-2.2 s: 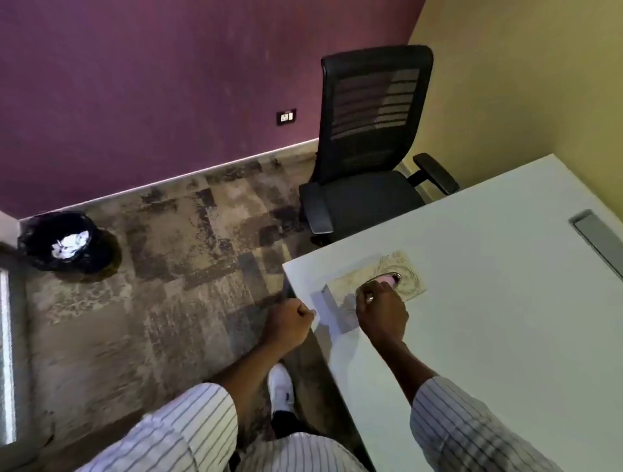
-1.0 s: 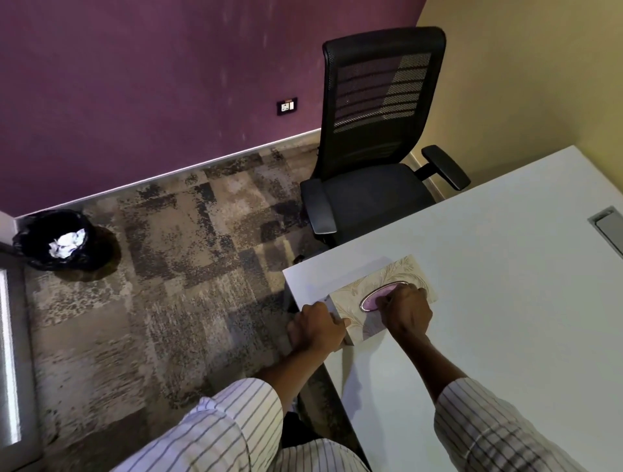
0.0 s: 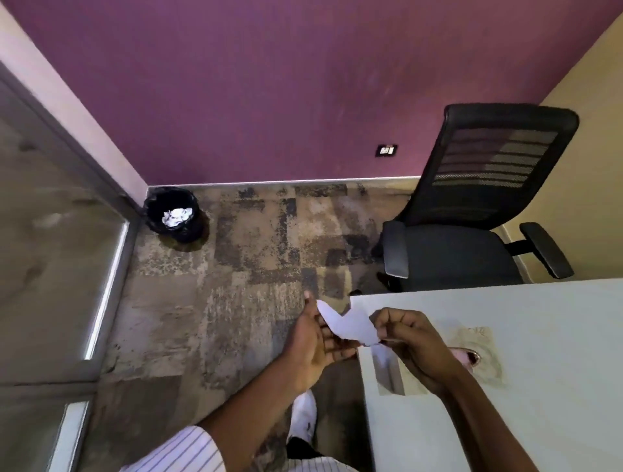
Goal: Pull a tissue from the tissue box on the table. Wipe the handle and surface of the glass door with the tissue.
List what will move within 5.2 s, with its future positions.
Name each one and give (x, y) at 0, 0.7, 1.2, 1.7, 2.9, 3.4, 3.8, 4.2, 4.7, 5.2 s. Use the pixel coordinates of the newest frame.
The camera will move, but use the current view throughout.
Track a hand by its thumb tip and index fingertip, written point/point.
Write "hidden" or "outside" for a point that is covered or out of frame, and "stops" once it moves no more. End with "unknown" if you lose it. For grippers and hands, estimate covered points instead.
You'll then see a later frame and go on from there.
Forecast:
white tissue: (349, 324) (63, 365) outside outside outside outside outside outside outside outside
left hand: (317, 297)/(345, 313) (76, 353)/(68, 363) outside outside unknown
right hand: (378, 321)/(370, 330) (97, 370)/(85, 373) outside outside outside outside outside outside outside outside

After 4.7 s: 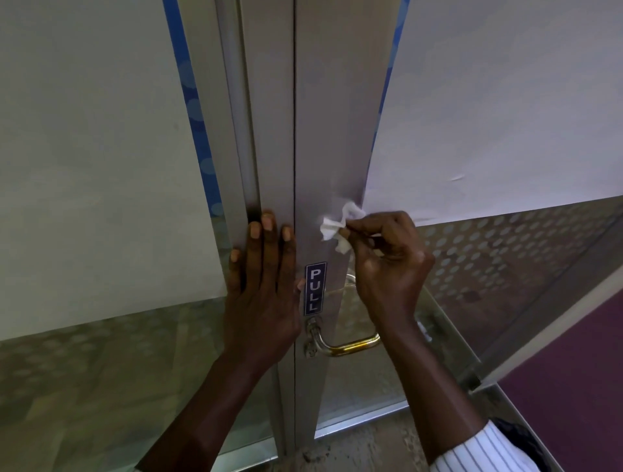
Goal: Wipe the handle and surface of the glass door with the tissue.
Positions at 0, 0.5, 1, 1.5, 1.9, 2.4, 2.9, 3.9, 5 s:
white tissue: (341, 226) (338, 244) (337, 263) (330, 284) (320, 306) (330, 262) (335, 232) (349, 258) (346, 346)
right hand: (349, 232)/(354, 228) (345, 252)/(351, 247) (343, 269)/(349, 263) (336, 289)/(339, 283) (326, 316)/(323, 305) (334, 270)/(339, 267) (344, 238)/(349, 234) (354, 264)/(358, 256) (377, 358)/(352, 337)

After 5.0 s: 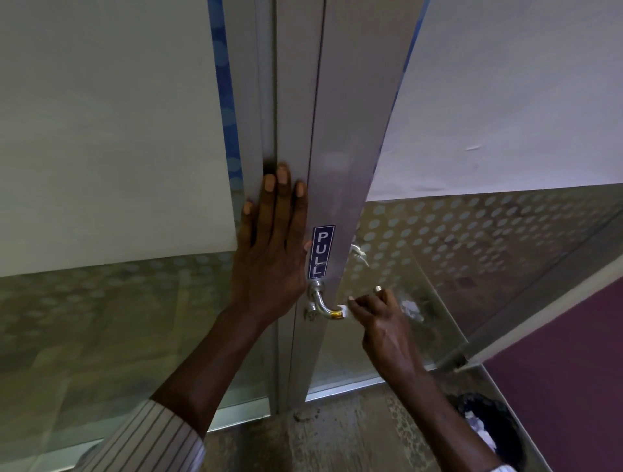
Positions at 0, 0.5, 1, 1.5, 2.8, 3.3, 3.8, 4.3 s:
white tissue: (346, 310) (327, 314) (364, 297) (347, 305) (379, 292) (327, 306) (332, 305) (321, 304)
right hand: (374, 323)/(352, 303) (353, 333)/(336, 310) (375, 330)/(357, 301) (372, 337)/(350, 301) (384, 297)/(383, 283) (350, 331)/(334, 303) (353, 328)/(338, 305) (341, 322)/(327, 296)

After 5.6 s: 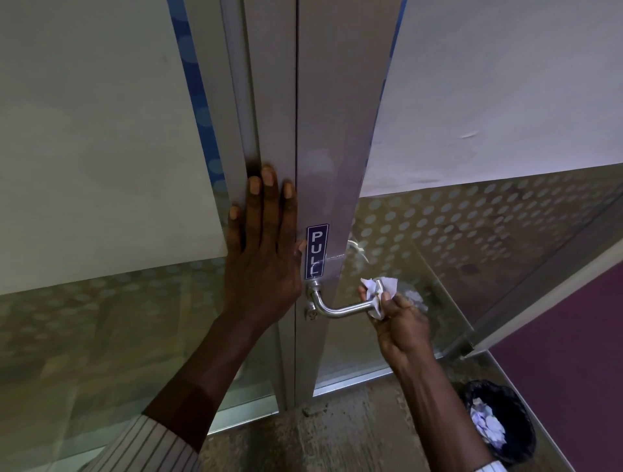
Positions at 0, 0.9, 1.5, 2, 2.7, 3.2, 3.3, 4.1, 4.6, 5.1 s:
white tissue: (379, 294) (374, 299) (371, 303) (344, 317) (373, 287) (313, 312) (317, 313) (340, 310) (315, 356) (374, 441)
left hand: (300, 229)/(272, 182) (305, 233)/(277, 184) (301, 228)/(275, 181) (298, 230)/(273, 183) (300, 231)/(275, 184) (300, 230)/(274, 183) (301, 231)/(274, 183) (298, 231)/(277, 184) (307, 257)/(283, 199) (373, 409)/(378, 381)
right hand: (377, 295)/(373, 284) (347, 329)/(327, 296) (382, 303)/(378, 285) (334, 340)/(341, 303) (385, 298)/(378, 280) (342, 331)/(322, 305) (349, 332)/(327, 306) (374, 338)/(354, 303) (340, 369)/(326, 352) (379, 449)/(382, 439)

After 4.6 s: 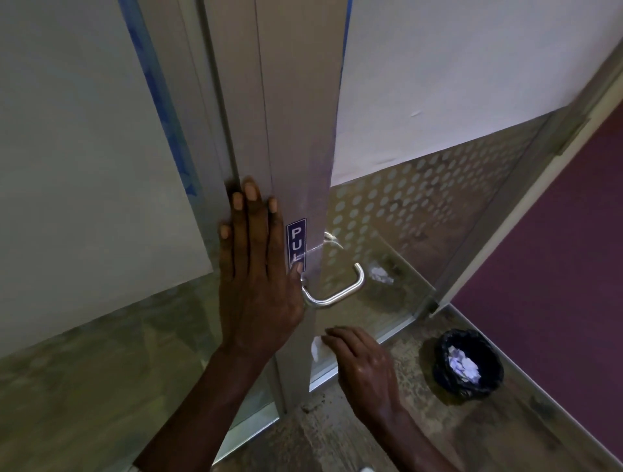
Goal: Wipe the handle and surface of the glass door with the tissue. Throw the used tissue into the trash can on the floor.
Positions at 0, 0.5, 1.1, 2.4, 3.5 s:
white tissue: (317, 348) (389, 409) (505, 435) (551, 370) (504, 353)
left hand: (294, 254)/(262, 201) (384, 380)/(382, 354) (506, 442)/(505, 437) (523, 348)/(516, 352) (468, 352)/(461, 354)
right hand: (343, 354)/(326, 342) (394, 415)/(395, 404) (530, 465)/(515, 430) (558, 377)/(556, 374) (506, 356)/(503, 352)

